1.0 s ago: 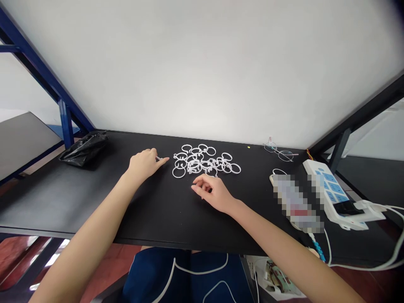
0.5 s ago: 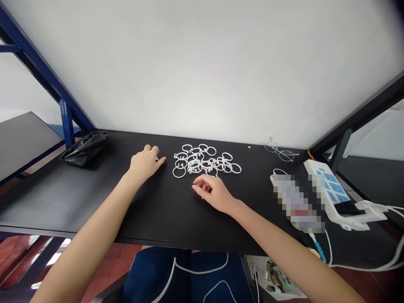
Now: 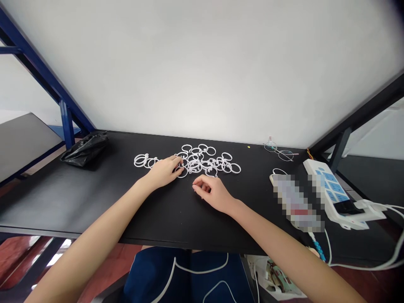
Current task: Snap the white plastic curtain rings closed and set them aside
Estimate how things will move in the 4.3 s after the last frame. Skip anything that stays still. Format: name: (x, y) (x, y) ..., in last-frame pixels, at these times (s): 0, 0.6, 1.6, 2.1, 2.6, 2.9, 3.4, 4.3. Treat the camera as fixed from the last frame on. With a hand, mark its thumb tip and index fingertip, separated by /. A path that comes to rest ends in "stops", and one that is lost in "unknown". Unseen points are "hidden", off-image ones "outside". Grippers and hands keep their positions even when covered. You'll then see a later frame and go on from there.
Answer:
white plastic curtain ring: (181, 173) (187, 175) (188, 176) (186, 177) stops
left hand: (183, 168)/(182, 166) (187, 166)/(189, 168) (188, 169)/(190, 170) (187, 169)/(190, 170) (190, 171)/(191, 171) (190, 171)/(191, 171) (190, 172)/(191, 173) (191, 172)/(188, 174)

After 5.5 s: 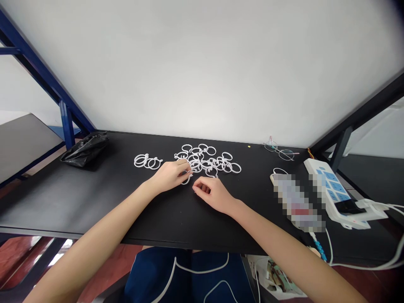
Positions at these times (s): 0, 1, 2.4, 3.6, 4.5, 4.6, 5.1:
right hand: (195, 189)/(195, 192) (195, 189)/(195, 192) (195, 189)/(195, 193) (195, 188)/(194, 191) (196, 184)/(196, 181) (196, 184)/(196, 182) (195, 185)/(194, 184)

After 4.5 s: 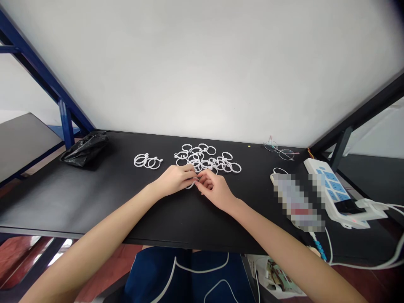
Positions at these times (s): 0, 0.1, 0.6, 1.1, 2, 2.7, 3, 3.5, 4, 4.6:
white plastic curtain ring: (189, 183) (189, 183) (189, 184) (192, 173) (193, 174) (180, 159) (158, 153) (158, 159) stops
left hand: (195, 179)/(195, 180) (195, 179)/(194, 181) (196, 180)/(194, 179) (197, 177)/(196, 170) (199, 180)/(197, 174) (187, 162)/(181, 156) (167, 153)/(156, 149) (163, 159)/(156, 158) (168, 158)/(165, 154) (183, 167)/(185, 163)
right hand: (196, 184)/(196, 180) (196, 184)/(197, 182) (195, 185)/(194, 183) (200, 177)/(202, 180) (204, 177)/(208, 186) (204, 176)/(203, 185) (203, 177)/(199, 186) (199, 180)/(200, 190) stops

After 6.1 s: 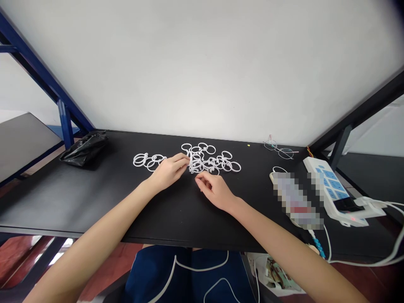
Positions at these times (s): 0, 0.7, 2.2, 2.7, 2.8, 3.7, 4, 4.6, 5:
white plastic curtain ring: (188, 162) (192, 166) (199, 174) (199, 173) (199, 173) (196, 170) stops
left hand: (186, 165)/(190, 167) (187, 166)/(193, 167) (190, 171)/(197, 173) (191, 170)/(198, 168) (191, 170)/(198, 168) (199, 178)/(200, 164) (198, 177)/(199, 163) (198, 178)/(203, 166) (198, 177)/(207, 167)
right hand: (198, 181)/(197, 184) (198, 181)/(196, 181) (200, 171)/(201, 179) (202, 169)/(200, 180) (202, 169)/(199, 179) (197, 182)/(193, 185) (197, 181)/(194, 184) (200, 181)/(195, 181) (203, 173)/(204, 166)

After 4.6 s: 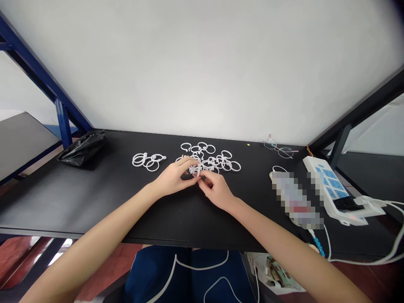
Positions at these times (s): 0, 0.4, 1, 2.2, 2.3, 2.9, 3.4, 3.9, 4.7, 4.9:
left hand: (198, 178)/(202, 166) (197, 176)/(206, 167) (198, 178)/(206, 166) (200, 179)/(205, 174) (200, 179)/(205, 174) (202, 175)/(198, 172) (200, 173)/(198, 174) stops
right hand: (199, 180)/(195, 181) (203, 173)/(203, 166) (202, 173)/(201, 173) (201, 175)/(202, 179) (201, 176)/(202, 180) (202, 175)/(201, 177) (202, 176)/(201, 182) stops

